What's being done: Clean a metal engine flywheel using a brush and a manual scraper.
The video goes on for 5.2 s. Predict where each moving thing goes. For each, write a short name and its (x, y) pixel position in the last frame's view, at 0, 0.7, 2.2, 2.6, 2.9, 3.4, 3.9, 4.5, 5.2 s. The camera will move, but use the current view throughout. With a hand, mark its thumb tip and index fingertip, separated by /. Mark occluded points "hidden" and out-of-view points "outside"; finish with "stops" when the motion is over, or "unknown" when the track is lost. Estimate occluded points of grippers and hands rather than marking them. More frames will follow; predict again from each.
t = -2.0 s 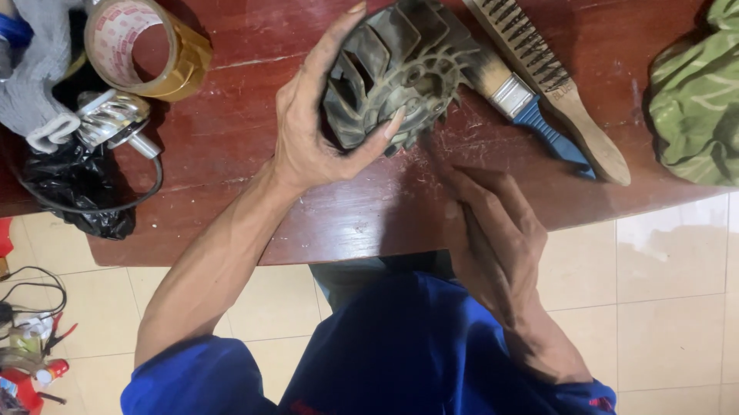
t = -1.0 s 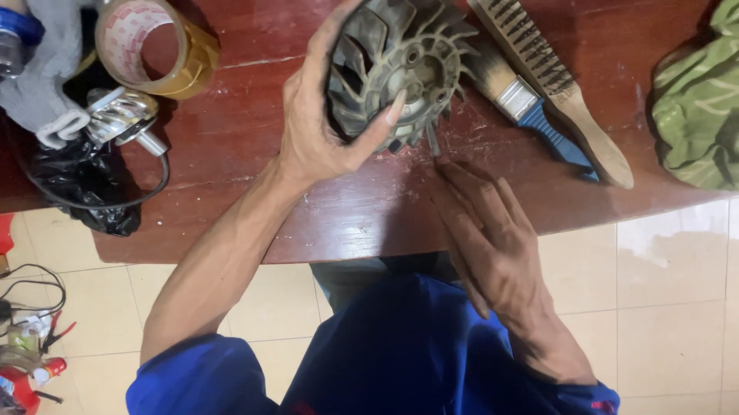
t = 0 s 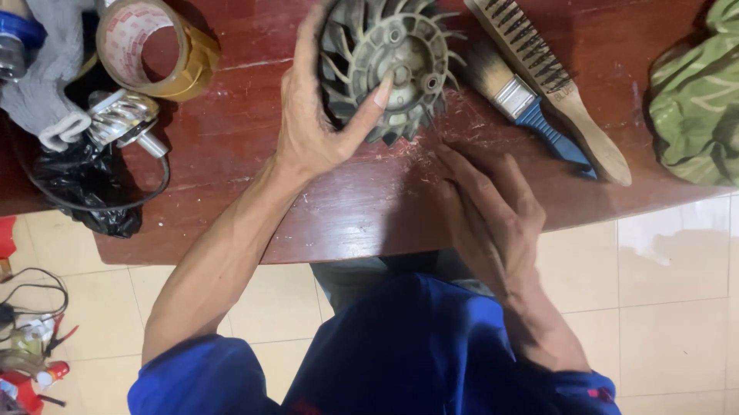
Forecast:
scraper knife with brown handle: (466, 202) (464, 194) (465, 200) (464, 201) (473, 207) (491, 206) (492, 208) (487, 211) (474, 224)
left hand: (388, 86)/(333, 4) (389, 76)/(340, 8) (386, 73)/(343, 6) (386, 75)/(342, 4) (387, 79)/(348, 3) (384, 86)/(346, 1) (384, 94)/(348, 4) (386, 98)/(351, 2) (393, 105)/(351, 12)
right hand: (446, 177)/(440, 149) (454, 166)/(440, 141) (440, 169)/(431, 144) (439, 175)/(428, 154) (436, 179)/(428, 163) (445, 183)/(437, 164) (446, 193)/(434, 171) (441, 196)/(430, 175) (444, 196)/(433, 178)

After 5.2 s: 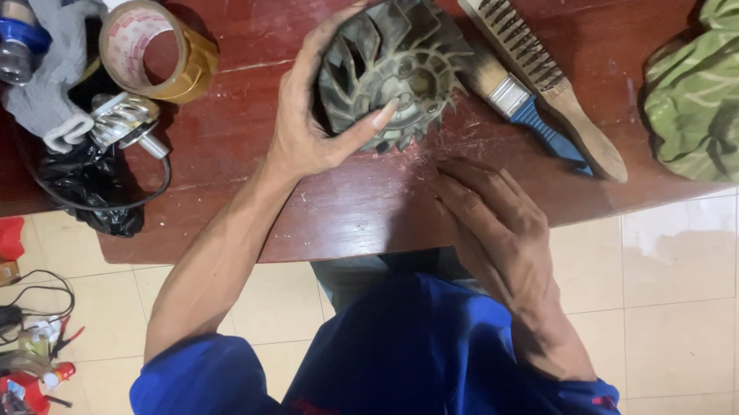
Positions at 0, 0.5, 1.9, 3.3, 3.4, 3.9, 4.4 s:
scraper knife with brown handle: (471, 225) (454, 221) (437, 226) (456, 206) (454, 211) (476, 210) (484, 207)
left hand: (391, 107)/(349, 16) (390, 98)/(343, 11) (388, 101)/(346, 14) (379, 79)/(341, 9) stops
right hand: (441, 198)/(430, 179) (435, 217)/(418, 183) (428, 196)/(414, 176) (435, 178)/(423, 160) (431, 184)/(413, 172) (438, 185)/(424, 173) (438, 185)/(426, 170)

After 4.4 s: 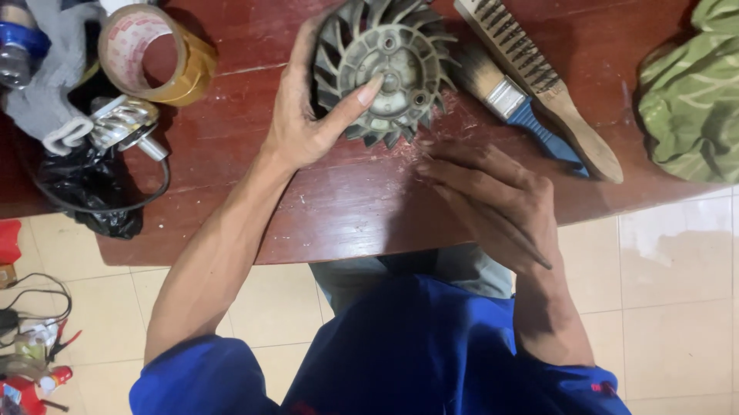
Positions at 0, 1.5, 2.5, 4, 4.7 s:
scraper knife with brown handle: (478, 205) (465, 221) (446, 207) (436, 202) (435, 204)
left hand: (376, 85)/(350, 13) (384, 105)/(340, 28) (379, 77)/(347, 19) (381, 73)/(351, 15) (382, 73)/(355, 15)
right hand: (433, 184)/(421, 169) (439, 190)/(432, 181) (425, 195)/(411, 173) (421, 207)/(406, 186) (421, 207)/(404, 189)

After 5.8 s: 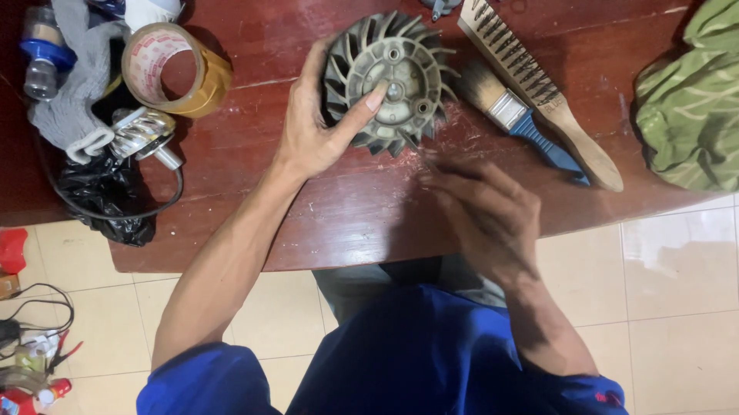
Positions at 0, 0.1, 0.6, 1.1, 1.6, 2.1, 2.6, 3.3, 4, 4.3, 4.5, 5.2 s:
scraper knife with brown handle: (475, 214) (477, 202) (492, 212) (471, 221) (456, 231) (434, 230) (424, 221) (430, 217) (435, 211) (436, 213) (433, 213) (420, 218)
left hand: (383, 95)/(359, 36) (383, 97)/(359, 37) (384, 97)/(360, 35) (385, 102)/(356, 40) (388, 109)/(349, 41) (385, 111)/(343, 44) (386, 113)/(343, 43) (387, 112)/(344, 43) (401, 153)/(334, 34) (401, 137)/(336, 33) (396, 132)/(344, 41) (376, 129)/(342, 44)
right hand: (436, 189)/(427, 180) (446, 179)/(434, 172) (445, 194)/(433, 187) (440, 192)/(427, 181) (433, 203)/(418, 187) (411, 220)/(402, 195) (409, 241)/(396, 201) (421, 224)/(400, 189) (422, 220)/(403, 183) (419, 216)/(407, 192) (416, 212)/(402, 191) (407, 216)/(391, 198)

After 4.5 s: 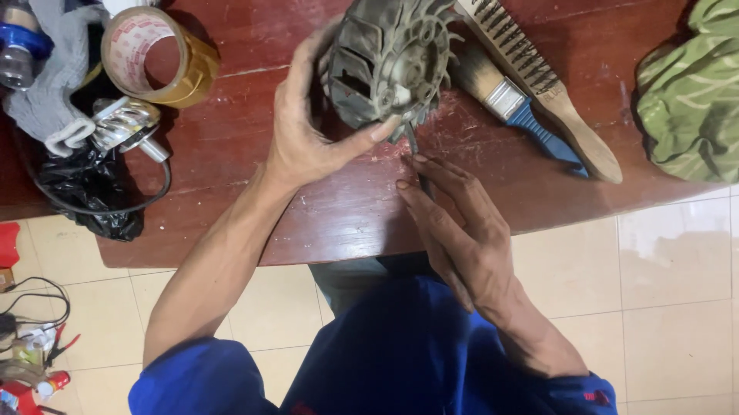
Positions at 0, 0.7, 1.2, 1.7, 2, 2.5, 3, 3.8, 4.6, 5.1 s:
finned metal flywheel: (391, 62) (391, 73) (392, 75) (386, 74) (383, 76) (381, 73) (382, 73) (383, 73) (388, 72) (393, 68)
scraper knife with brown handle: (434, 211) (415, 216) (405, 213) (397, 222) (396, 220) (393, 220) (410, 226) (437, 223) (449, 205) (455, 206)
left hand: (394, 123)/(338, 24) (374, 120)/(336, 27) (371, 117)/(338, 28) (361, 100)/(335, 26) (356, 97)/(329, 27) (358, 88)/(330, 24) (356, 79)/(330, 22) (345, 75)/(335, 29) (366, 84)/(338, 30) (379, 94)/(339, 28)
right hand: (416, 209)/(401, 187) (407, 214)/(390, 195) (398, 229)/(383, 193) (395, 238)/(377, 201) (394, 234)/(374, 199) (388, 230)/(369, 197) (396, 226)/(386, 202) (407, 196)/(396, 189) (431, 180)/(417, 173) (445, 175)/(423, 166)

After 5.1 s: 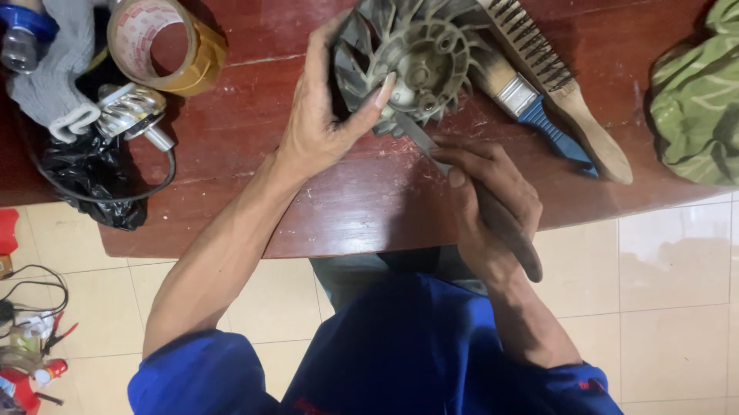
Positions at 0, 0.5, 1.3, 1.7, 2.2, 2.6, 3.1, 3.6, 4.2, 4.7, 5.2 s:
finned metal flywheel: (406, 60) (402, 60) (380, 44) (378, 45) (395, 50) (395, 49) (391, 48) (389, 47) (392, 43) (391, 41) (384, 43)
scraper knife with brown handle: (473, 194) (462, 215) (459, 167) (475, 151) stops
blue-handled paintbrush: (529, 108) (529, 108) (529, 108) (525, 110) (531, 122) (544, 120) (508, 173) (462, 160) (465, 169) (484, 162) (451, 156)
left hand: (391, 85)/(353, 18) (383, 78)/(350, 14) (352, 53)/outside (356, 56)/outside (382, 83)/(339, 5) (381, 75)/(341, 1) (382, 72)/outside (383, 71)/outside (383, 68)/outside (382, 67)/outside (378, 65)/outside
right hand: (457, 167)/(435, 158) (439, 187)/(425, 174) (456, 146)/(449, 132) (535, 138)/(541, 119) (538, 150)/(557, 116) (557, 146)/(616, 127) (513, 187)/(536, 188) (473, 202)/(458, 187) (465, 224)/(447, 203) (478, 232)/(471, 200) (440, 217)/(431, 203)

